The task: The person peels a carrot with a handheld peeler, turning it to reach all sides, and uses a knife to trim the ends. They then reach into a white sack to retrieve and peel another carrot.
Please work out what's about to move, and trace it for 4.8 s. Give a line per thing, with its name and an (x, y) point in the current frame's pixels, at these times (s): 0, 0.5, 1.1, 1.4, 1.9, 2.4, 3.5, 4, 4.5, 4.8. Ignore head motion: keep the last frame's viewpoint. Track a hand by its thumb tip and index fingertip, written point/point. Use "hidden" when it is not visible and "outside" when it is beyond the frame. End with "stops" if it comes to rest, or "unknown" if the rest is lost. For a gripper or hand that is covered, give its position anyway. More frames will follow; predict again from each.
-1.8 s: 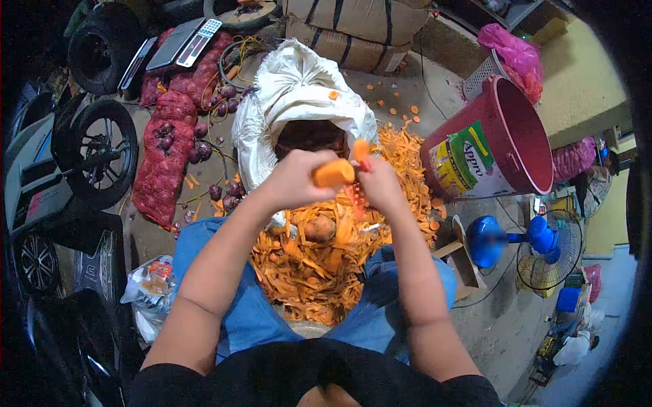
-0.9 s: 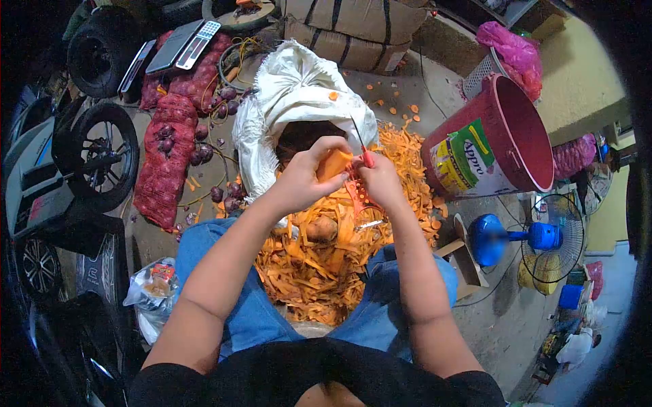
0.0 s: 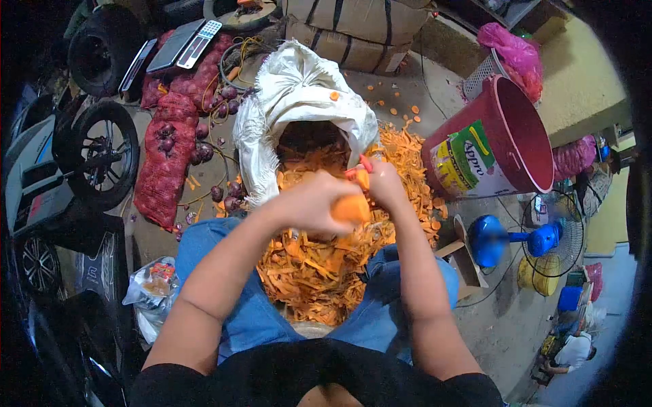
short peeled carrot: (348, 209) (336, 189) (341, 157) (348, 157) (330, 151) (337, 162) (386, 194) (521, 137) hidden hidden
red-handled knife: (363, 161) (355, 155) (353, 151) (388, 145) (355, 159) (357, 166) (541, 183) (540, 183) (515, 154) (488, 139)
orange plastic peeler: (354, 176) (359, 197) (336, 208) (358, 187) (353, 193) (352, 196) (503, 176) (503, 182) (475, 164) (448, 160)
left hand: (350, 229)/(354, 206) (346, 202)/(346, 178) (343, 151)/(346, 132) (334, 166)/(333, 147) (332, 171)/(327, 147) (333, 184)/(331, 163) (390, 206)/(377, 193) (420, 136)/(413, 133) (289, 179)/(287, 180) (305, 161)/(300, 157)
right hand: (362, 173)/(359, 173) (353, 167)/(353, 170) (334, 166)/(326, 163) (370, 146)/(361, 143) (355, 169)/(359, 168) (355, 172)/(357, 170) (526, 164)/(519, 158) (525, 169)/(516, 161) (494, 147)/(488, 145) (468, 136)/(461, 140)

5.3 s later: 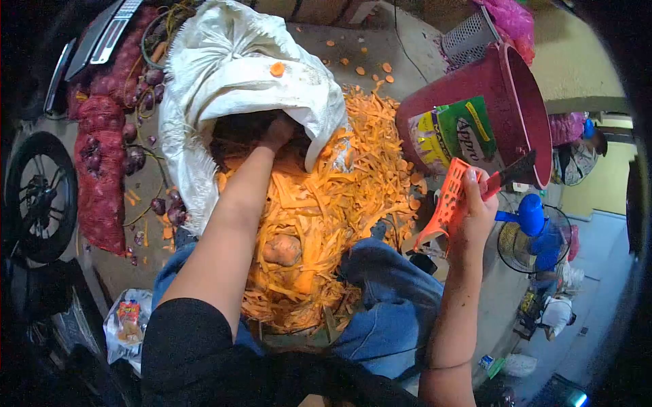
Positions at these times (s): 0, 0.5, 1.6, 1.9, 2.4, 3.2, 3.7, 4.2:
large tapered carrot: hidden hidden (282, 275) (288, 265) (304, 296) (291, 279) (309, 294) (316, 313)
red-handled knife: (500, 178) (488, 173) (397, 195) (369, 194) (476, 169) (480, 187) (485, 179) (472, 177)
orange plastic peeler: (448, 201) (440, 200) (331, 230) (299, 242) (421, 168) (409, 190) (433, 173) (414, 180)
left hand: (300, 123)/(295, 113) (292, 108)/(288, 104) (272, 243)/(312, 251) (274, 222)/(311, 233) (299, 274)/(324, 284) (287, 251)/(317, 260) (305, 272)/(332, 278) (319, 288)/(340, 298)
right hand: (474, 169)/(465, 170) (461, 166)/(453, 169) (364, 195)/(346, 200) (339, 194)/(321, 203) (454, 156)/(437, 164) (455, 169)/(429, 172) (462, 163)/(445, 168) (458, 160)/(434, 166)

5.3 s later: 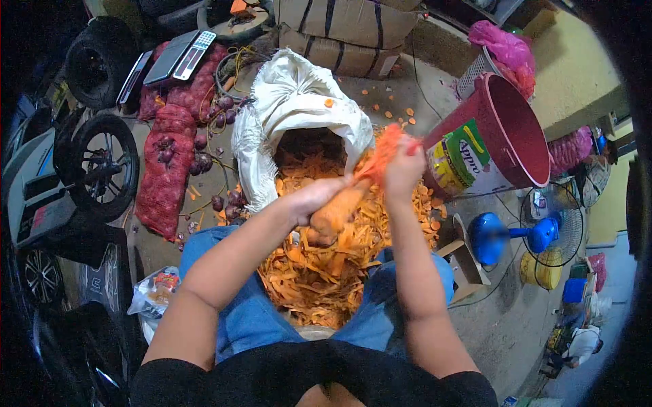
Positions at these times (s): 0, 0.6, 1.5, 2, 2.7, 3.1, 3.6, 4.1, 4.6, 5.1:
large tapered carrot: (341, 208) (343, 212) (338, 204) (342, 198) (339, 212) (332, 195) (339, 189) (347, 200) stops
red-handled knife: (416, 147) (431, 140) (384, 149) (459, 149) (407, 145) (391, 144) (435, 142) (462, 150) (452, 148) (432, 142)
orange plastic peeler: (380, 157) (394, 152) (345, 179) (420, 147) (373, 158) (347, 170) (393, 150) (424, 148) (419, 149) (395, 149)
left hand: (349, 173)/(362, 191) (352, 184)/(362, 202) (341, 167)/(356, 176) (345, 174)/(358, 192) (348, 183)/(359, 200) (333, 160)/(352, 174) (341, 170)/(354, 186) (348, 182)/(359, 199) (349, 183)/(359, 203) (344, 178)/(358, 192)
right hand: (404, 137)/(399, 144) (420, 135)/(413, 143) (373, 146)/(366, 152) (444, 137)/(433, 144) (398, 134)/(392, 144) (374, 142)/(368, 146) (414, 134)/(404, 136) (444, 142)/(436, 147) (438, 139)/(430, 141) (423, 136)/(415, 142)

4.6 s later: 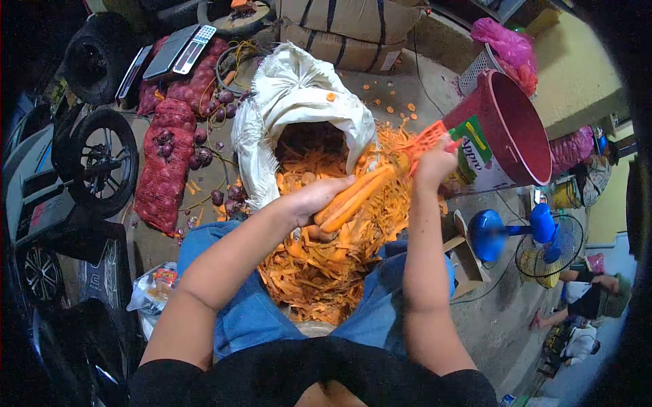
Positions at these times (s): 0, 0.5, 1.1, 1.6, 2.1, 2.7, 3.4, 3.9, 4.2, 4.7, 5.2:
large tapered carrot: (352, 198) (348, 199) (356, 211) (346, 204) (341, 199) (342, 192) (335, 188) (355, 207) (335, 179) (335, 191) (349, 203)
red-handled knife: (456, 143) (437, 137) (450, 142) (406, 142) (482, 153) (448, 142) (389, 139) (462, 152) (428, 137) (392, 142) (469, 149)
orange plastic peeler: (423, 144) (399, 144) (419, 144) (372, 155) (447, 149) (412, 142) (350, 166) (433, 149) (386, 150) (349, 168) (434, 146)
left hand: (352, 178)/(362, 198) (347, 173)/(361, 187) (358, 186)/(367, 202) (346, 168)/(362, 185) (341, 172)/(352, 194) (337, 171)/(354, 185) (331, 159)/(354, 167) (353, 186)/(365, 201) (328, 160)/(347, 174) (332, 160)/(355, 171) (348, 182)/(361, 201)
right hand: (442, 134)/(434, 136) (427, 131)/(419, 137) (443, 132)/(438, 137) (398, 132)/(391, 137) (469, 141)/(458, 142) (434, 133)/(424, 138) (369, 138)/(365, 144) (450, 141)/(443, 147) (407, 133)/(396, 139) (370, 140)/(367, 142) (452, 140)/(443, 143)

